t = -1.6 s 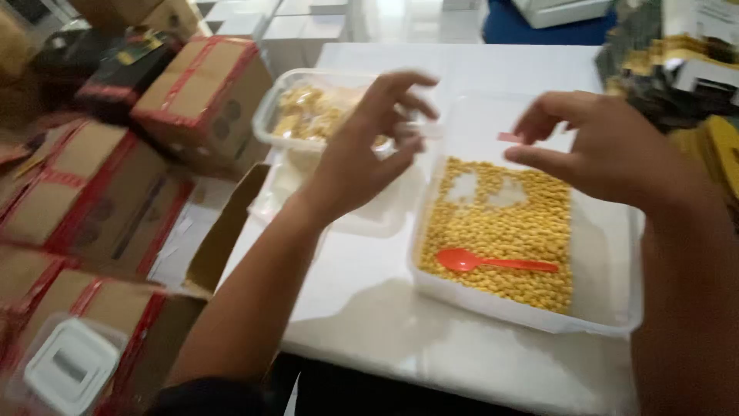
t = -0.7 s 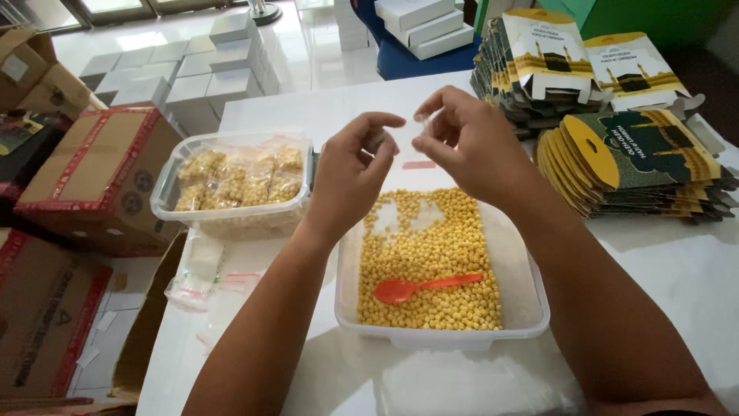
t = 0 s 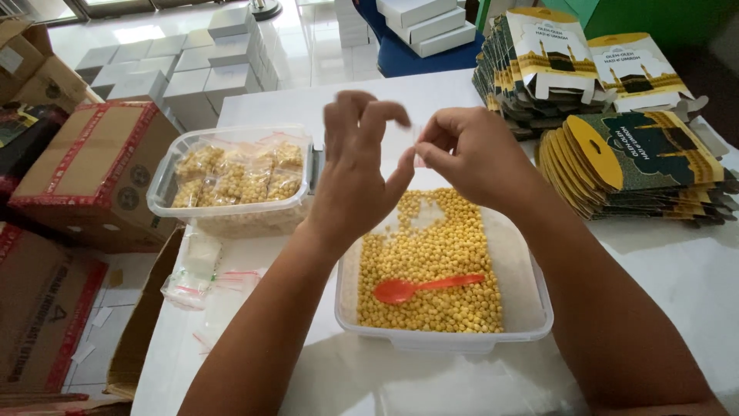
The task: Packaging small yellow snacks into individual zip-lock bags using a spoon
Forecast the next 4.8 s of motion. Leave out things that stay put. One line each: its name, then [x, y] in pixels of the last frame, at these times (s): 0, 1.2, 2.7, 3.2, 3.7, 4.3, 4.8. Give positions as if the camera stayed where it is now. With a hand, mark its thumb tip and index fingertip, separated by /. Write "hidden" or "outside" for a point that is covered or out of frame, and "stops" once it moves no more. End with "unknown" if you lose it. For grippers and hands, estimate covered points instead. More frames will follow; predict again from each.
small clear zip-lock bag: [417, 144] [408, 163] [412, 162] [411, 168] [414, 161] stops
left hand: [411, 154]/[403, 125] [417, 146]/[406, 168] [410, 162]/[403, 178] [410, 167]/[395, 183] [412, 164]/[402, 163] [419, 178]/[425, 132] [420, 174]/[423, 137]
right hand: [414, 150]/[416, 160] [405, 162]/[412, 167] [413, 159]/[428, 172] [420, 158]/[435, 176] [419, 147]/[427, 166] [423, 145]/[421, 165] [405, 144]/[422, 162]

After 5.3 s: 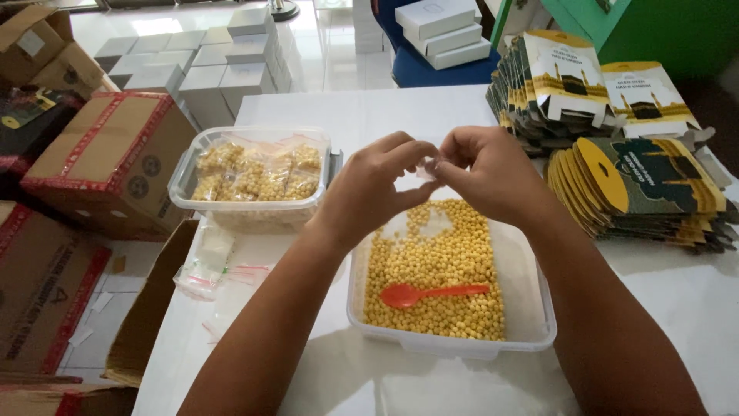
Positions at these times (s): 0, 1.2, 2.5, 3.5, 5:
red plastic spoon: [427, 292] [414, 293] [477, 221] [483, 177] [503, 181]
small clear zip-lock bag: [427, 169] [425, 176] [418, 194] [426, 204] [427, 195]
left hand: [432, 187]/[439, 153] [433, 192]/[429, 161] [431, 205]/[435, 177] [442, 217]/[438, 187] [445, 208]/[446, 177]
right hand: [432, 163]/[440, 174] [426, 295]/[430, 289] [495, 220]/[508, 223] [502, 171]/[529, 185] [531, 178]/[530, 180]

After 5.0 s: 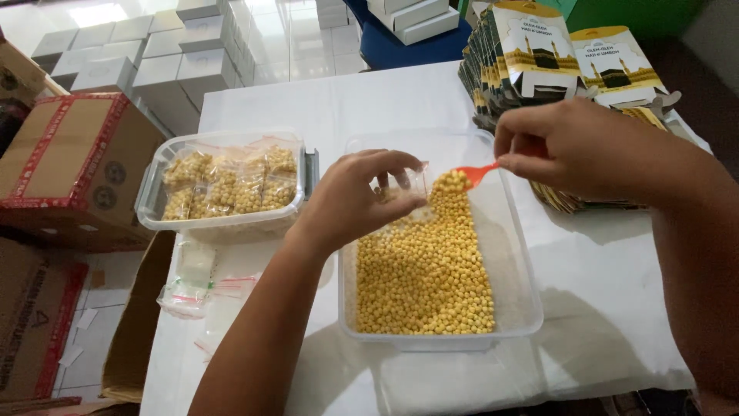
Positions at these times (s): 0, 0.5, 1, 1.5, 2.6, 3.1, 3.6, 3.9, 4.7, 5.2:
red plastic spoon: [480, 172] [471, 167] [470, 170] [475, 176] [485, 185] [469, 162] [467, 163] [468, 199] [427, 271] [427, 271]
small clear zip-lock bag: [406, 192] [407, 194] [408, 194] [403, 163] [398, 187] [400, 193] [401, 192] [404, 177] [396, 175] [409, 179]
left hand: [426, 204]/[424, 172] [429, 206]/[423, 172] [429, 206]/[425, 173] [417, 172]/[408, 150] [420, 194]/[411, 175] [426, 201]/[416, 178] [424, 201]/[416, 178] [419, 181]/[403, 174] [426, 189]/[402, 163] [409, 161]/[410, 159]
right hand: [508, 164]/[507, 166] [498, 161]/[503, 167] [490, 163]/[507, 170] [498, 181]/[505, 185] [505, 182]/[520, 184] [487, 158]/[514, 159] [486, 159]/[508, 158] [487, 199]/[496, 206] [409, 166]/[415, 172] [412, 166]/[426, 167]

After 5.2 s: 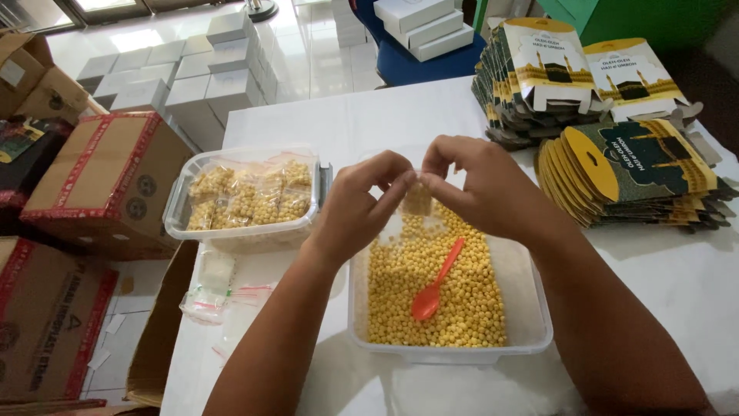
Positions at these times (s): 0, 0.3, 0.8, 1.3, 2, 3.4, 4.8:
small clear zip-lock bag: [417, 194] [416, 182] [419, 189] [420, 195] [414, 191] [291, 176] [291, 176]
left hand: [416, 177]/[418, 175] [406, 165]/[406, 168] [412, 171]/[411, 173] [416, 178]/[413, 178] [414, 177]/[412, 174] [298, 161]/[268, 122] [222, 373]/[213, 372]
right hand: [420, 182]/[433, 183] [429, 166]/[433, 170] [426, 175]/[432, 180] [424, 182]/[427, 182] [423, 177]/[423, 174] [426, 166]/[439, 171] [425, 181]/[443, 182]

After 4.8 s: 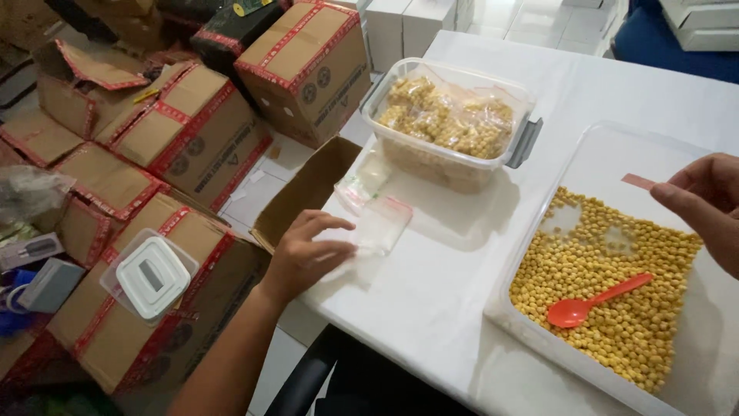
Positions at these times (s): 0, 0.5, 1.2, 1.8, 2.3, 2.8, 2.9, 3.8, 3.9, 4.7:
small clear zip-lock bag: [367, 251] [570, 178] [670, 172] [698, 160] [701, 175] [689, 184] [686, 186] [698, 170] [695, 169] [682, 183]
left hand: [355, 254]/[351, 249] [582, 160]/[576, 161] [654, 161]/[661, 168] [703, 152]/[686, 144] [734, 172]/[669, 202] [683, 177]/[658, 189] [684, 179]/[648, 190] [688, 199]/outside [690, 198]/outside [693, 215]/[717, 168]
right hand: [651, 186]/[674, 198] [668, 208]/[681, 196] [685, 182]/[688, 188] [711, 162]/[708, 180] [673, 179]/[685, 200] [695, 186]/[696, 206] [693, 185]/[694, 209] [702, 166]/[705, 187] [698, 167]/[708, 193] [678, 183]/[698, 202]

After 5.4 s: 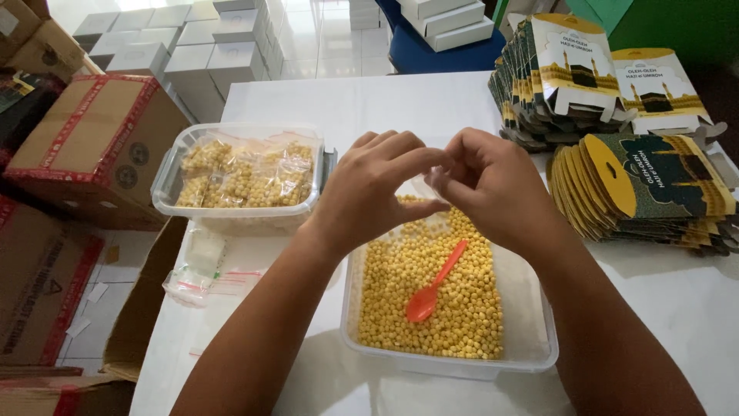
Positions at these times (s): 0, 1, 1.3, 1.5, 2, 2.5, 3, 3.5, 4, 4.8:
red plastic spoon: [435, 285] [436, 303] [415, 282] [408, 278] [424, 291] [508, 192] [469, 196] [447, 190] [490, 167] [429, 291]
small clear zip-lock bag: [430, 181] [422, 166] [423, 170] [423, 170] [429, 181] [423, 193] [421, 205] [420, 197] [420, 183] [412, 162]
left hand: [443, 201]/[442, 164] [436, 196]/[428, 143] [434, 191]/[430, 147] [434, 192]/[434, 147] [441, 205]/[441, 164] [441, 222]/[444, 176] [447, 231]/[451, 185] [446, 215]/[443, 189] [442, 198]/[431, 172] [438, 178]/[435, 160]
right hand: [429, 176]/[445, 182] [439, 284]/[443, 280] [437, 278]/[443, 282] [428, 267]/[429, 277] [441, 281]/[437, 289] [534, 188]/[528, 192] [486, 196]/[500, 213] [496, 195]/[477, 188] [532, 177]/[534, 189] [446, 272]/[446, 285]

